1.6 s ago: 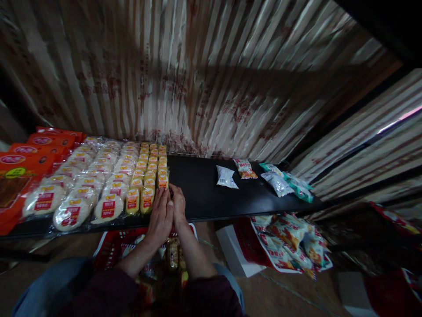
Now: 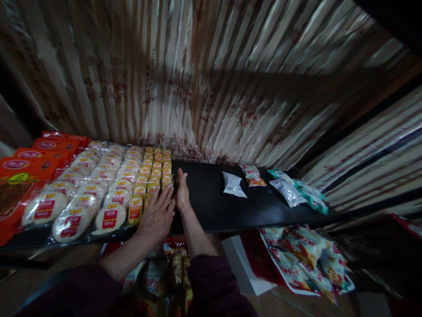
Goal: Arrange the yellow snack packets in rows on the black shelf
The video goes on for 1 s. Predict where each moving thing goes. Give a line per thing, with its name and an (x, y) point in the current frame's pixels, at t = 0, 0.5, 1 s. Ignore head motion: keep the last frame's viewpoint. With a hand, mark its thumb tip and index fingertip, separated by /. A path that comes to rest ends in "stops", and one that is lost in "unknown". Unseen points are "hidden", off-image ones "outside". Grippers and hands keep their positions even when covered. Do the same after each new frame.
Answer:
right hand: (187, 174)/(180, 169) (181, 170)/(173, 167) (180, 163)/(172, 162)

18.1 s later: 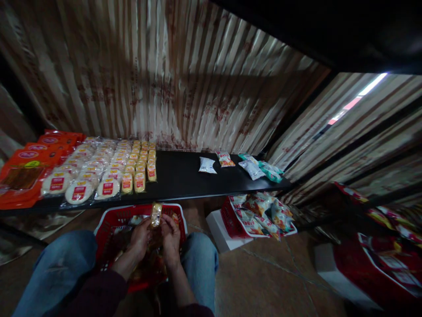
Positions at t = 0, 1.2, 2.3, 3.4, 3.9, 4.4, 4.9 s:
yellow snack packet with red label: (156, 215) (158, 212) (162, 203) (158, 185) (158, 180) (154, 176) (152, 176)
right hand: (164, 220)/(162, 216) (168, 216)/(167, 212) (167, 214)/(165, 207) (159, 192)/(160, 187) (159, 185)/(158, 181) (157, 184)/(156, 179) (158, 184)/(155, 178)

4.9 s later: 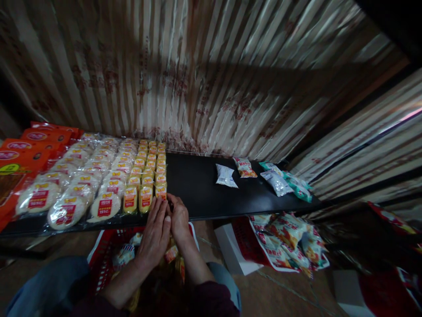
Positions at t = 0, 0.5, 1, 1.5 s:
left hand: (167, 217)/(167, 199) (167, 219)/(167, 199) (160, 224)/(170, 204) (160, 223)/(168, 204)
right hand: (168, 203)/(164, 193) (170, 204)/(165, 194) (178, 185)/(172, 179) (177, 182)/(171, 177)

